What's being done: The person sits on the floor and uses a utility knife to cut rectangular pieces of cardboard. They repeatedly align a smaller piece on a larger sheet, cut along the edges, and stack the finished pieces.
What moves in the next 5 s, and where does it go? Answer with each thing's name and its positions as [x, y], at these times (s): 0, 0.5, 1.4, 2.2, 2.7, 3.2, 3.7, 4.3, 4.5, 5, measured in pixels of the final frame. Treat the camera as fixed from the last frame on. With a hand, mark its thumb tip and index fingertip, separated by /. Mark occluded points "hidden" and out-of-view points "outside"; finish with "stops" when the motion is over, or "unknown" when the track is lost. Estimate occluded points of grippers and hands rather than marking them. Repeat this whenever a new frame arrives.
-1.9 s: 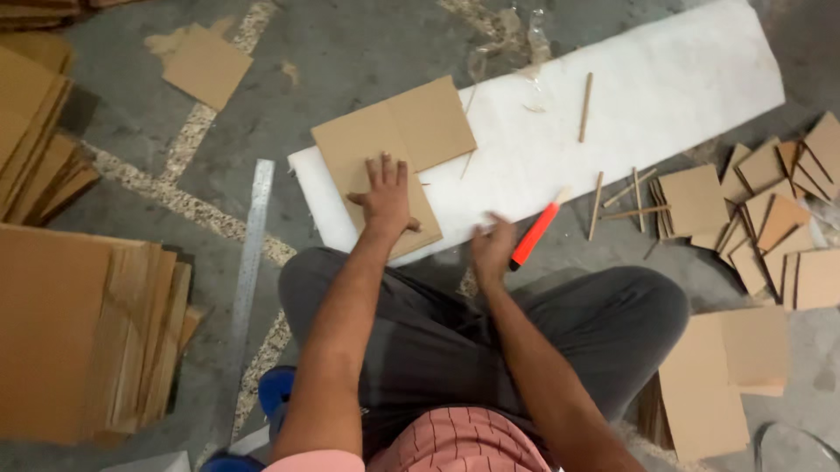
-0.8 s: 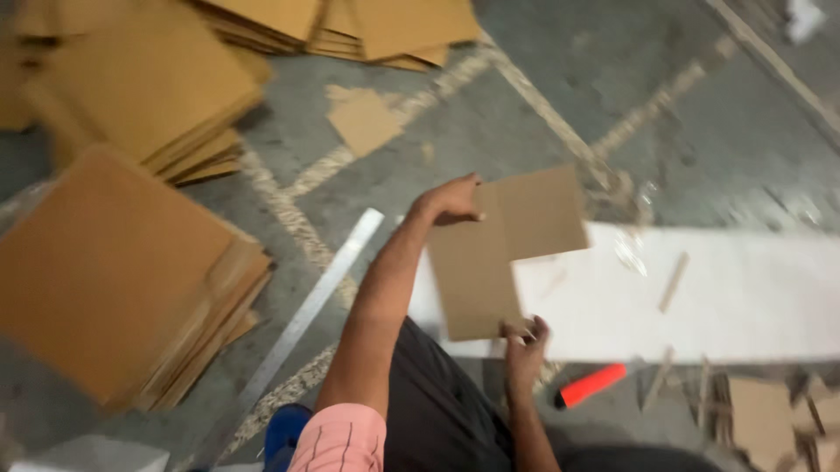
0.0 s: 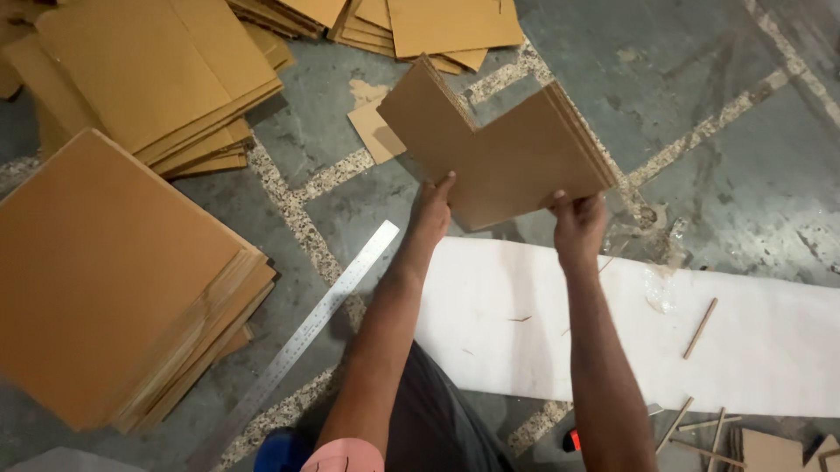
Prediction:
L-shaped cardboard template: [488, 160] [498, 173] [507, 168] [495, 182] [494, 178] [473, 254] [467, 291] [462, 294] stops
left hand: [448, 175]/[449, 172] [473, 171]/[457, 136] [480, 168]/[473, 146] [476, 183]/[465, 164] [477, 183]/[470, 163] [519, 248]/[521, 228] [511, 308]/[505, 294] [506, 306]/[501, 294] [507, 307]/[503, 290] [514, 291]/[509, 291]
right hand: [561, 191]/[566, 184] [556, 189]/[557, 178] [545, 200]/[542, 194] [539, 208]/[538, 203] [539, 207]/[538, 204] [498, 315]/[499, 304] [475, 359]/[472, 350] [529, 378]/[530, 370] [530, 373]/[537, 353] [523, 373]/[527, 352]

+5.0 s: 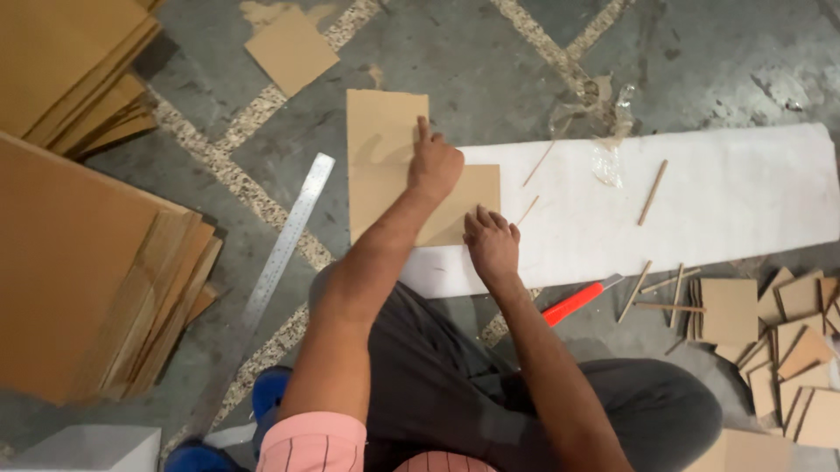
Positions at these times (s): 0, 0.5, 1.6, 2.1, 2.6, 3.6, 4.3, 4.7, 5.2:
red utility knife: [575, 302] [575, 302] [588, 298] [516, 219] [495, 196] [494, 208] [496, 253] [499, 268] [509, 271]
left hand: [448, 161]/[445, 164] [464, 194]/[465, 180] [464, 240]/[479, 170] [463, 240]/[480, 170] [466, 208]/[478, 168] [464, 199]/[475, 164] [463, 204]/[474, 165] [465, 203]/[476, 165] [460, 241]/[477, 171]
right hand: [468, 237]/[469, 217] [465, 242]/[466, 223] [563, 298]/[583, 304] [510, 250]/[530, 217] [493, 220]/[500, 184] [500, 232]/[499, 196] [501, 279]/[503, 242] [499, 296]/[504, 257] [506, 297]/[516, 260]

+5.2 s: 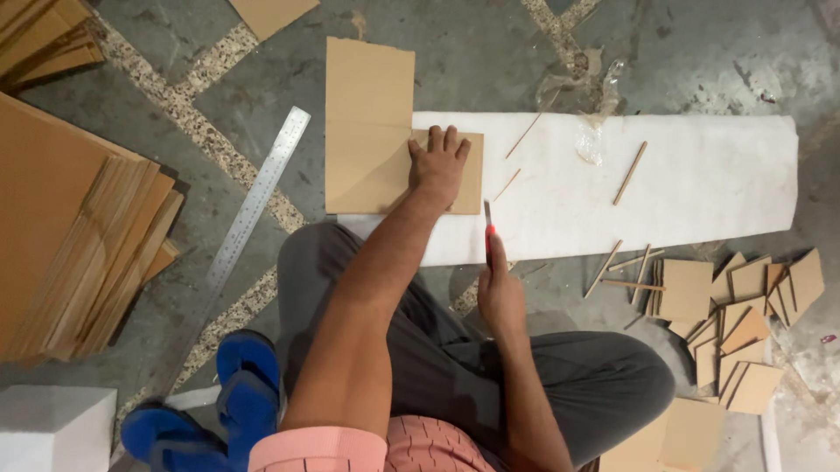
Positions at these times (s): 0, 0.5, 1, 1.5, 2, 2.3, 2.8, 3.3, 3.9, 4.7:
red utility knife: [490, 241] [483, 167] [482, 176] [478, 233] [477, 248] [529, 215] [545, 220] stops
bunch of thin cardboard strips: hidden hidden hidden hidden [480, 170] [480, 170] [478, 167] [479, 181] [491, 189] [493, 170]
left hand: [443, 208]/[465, 138] [449, 180]/[464, 137] [449, 173]/[464, 137] [442, 199]/[463, 136] [438, 205]/[460, 137] [442, 206]/[463, 136] [441, 208]/[464, 144] [441, 202]/[464, 142] stops
right hand: [485, 267]/[497, 231] [480, 190]/[488, 155] [487, 197]/[482, 166] [481, 259]/[483, 225] [479, 275]/[485, 239] [510, 240]/[541, 217] [473, 187]/[484, 175] [475, 186]/[480, 186] [481, 195]/[486, 187] [484, 181]/[484, 185]

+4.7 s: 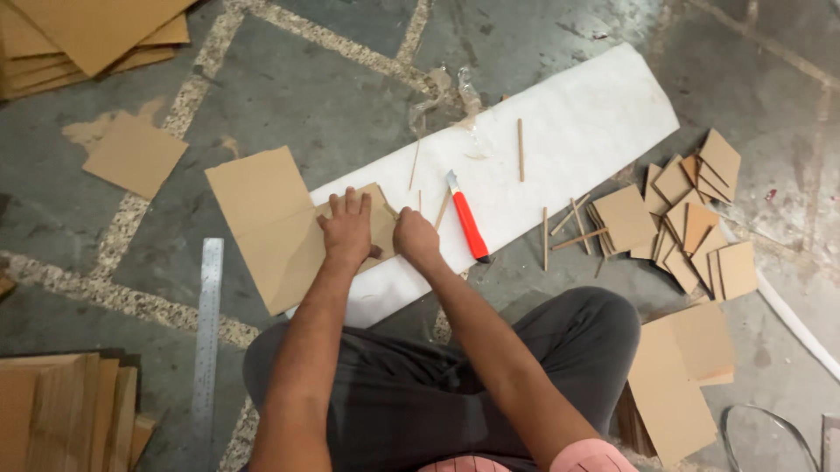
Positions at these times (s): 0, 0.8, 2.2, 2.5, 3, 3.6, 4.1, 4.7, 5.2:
L-shaped cardboard template: [286, 236] [286, 236] [286, 236] [298, 246] [326, 243] [334, 232] [245, 212] [260, 245] [290, 236]
bunch of L-shaped cardboard pieces: hidden hidden hidden hidden hidden [365, 243] [373, 244] [692, 284] [666, 355]
bunch of thin cardboard strips: [394, 212] [405, 202] [435, 208] [537, 142] stops
left hand: [378, 258]/[365, 194] [382, 254]/[365, 191] [391, 248]/[378, 196] [333, 241]/[304, 208] [281, 269]/[266, 261] [277, 253]/[274, 248] [227, 261]/[229, 256] [232, 286]/[216, 270] [264, 273]/[259, 256]
right hand: [402, 220]/[404, 223] [397, 214]/[400, 212] [448, 222]/[447, 217] [494, 205]/[511, 192] [418, 240]/[411, 233] [435, 242]/[425, 243] [448, 236]/[442, 228] [712, 377]/[721, 363] [705, 430]/[702, 423]

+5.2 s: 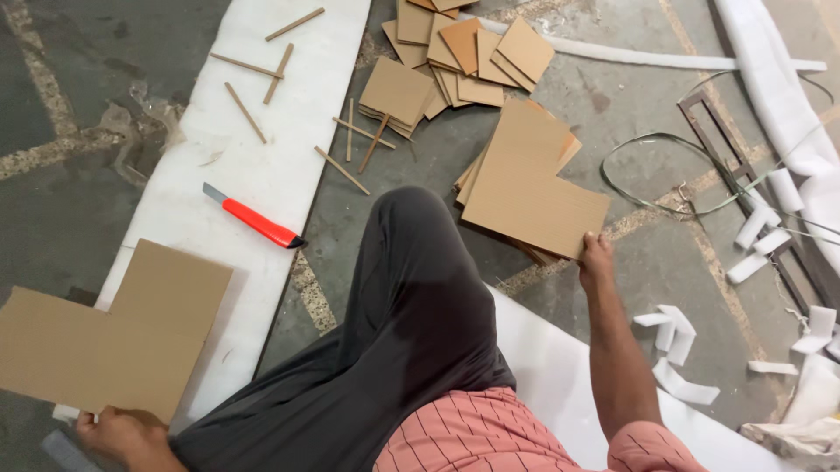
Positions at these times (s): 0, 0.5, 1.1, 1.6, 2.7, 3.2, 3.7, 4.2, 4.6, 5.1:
L-shaped cardboard template: [121, 341] [124, 341] [122, 341] [128, 340] [135, 343] [135, 321] [124, 324] [107, 361] [51, 468] [51, 468]
bunch of L-shaped cardboard pieces: [528, 187] [519, 188] [522, 186] [520, 178] [524, 178] [487, 219] hidden hidden hidden hidden
left hand: [111, 398]/[93, 387] [114, 402]/[90, 392] [107, 402]/[81, 390] [105, 397]/[77, 389] [110, 396]/[89, 390] [106, 390]/[93, 387] [116, 373]/[77, 373] [115, 391]/[110, 384] outside outside
right hand: [588, 226]/[585, 220] [574, 227]/[576, 224] [564, 233]/[566, 229] [509, 228]/[539, 202] [448, 178]/[453, 160] [238, 218]/[230, 195] [159, 253]/[147, 228] [99, 222]/[108, 211] [119, 282]/[106, 266] outside

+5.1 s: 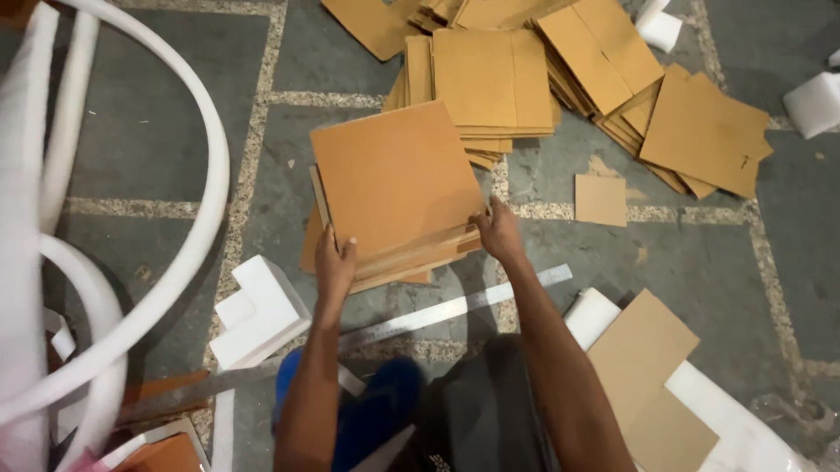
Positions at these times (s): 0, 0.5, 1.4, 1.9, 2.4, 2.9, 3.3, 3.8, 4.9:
L-shaped cardboard template: [643, 383] [643, 383] [643, 383] [643, 383] [643, 383] [643, 383] [643, 383] [643, 383] [833, 454]
bunch of orange cardboard sheets: [396, 180] [398, 180] [458, 182] [519, 243] [414, 171] [388, 186] [392, 189] [471, 190] [674, 276]
left hand: [352, 237]/[335, 219] [352, 239]/[336, 222] [388, 254]/[372, 232] [431, 263]/[422, 246] [352, 208]/[341, 196] [338, 214]/[324, 205] [339, 216]/[324, 207] [401, 229]/[386, 209] [599, 274]/[600, 261]
right hand: [480, 215]/[487, 200] [475, 213]/[479, 210] [534, 253]/[534, 240] [566, 283]/[570, 268] [500, 226]/[498, 204] [467, 213]/[472, 205] [469, 218]/[473, 216] [550, 259]/[558, 236] outside

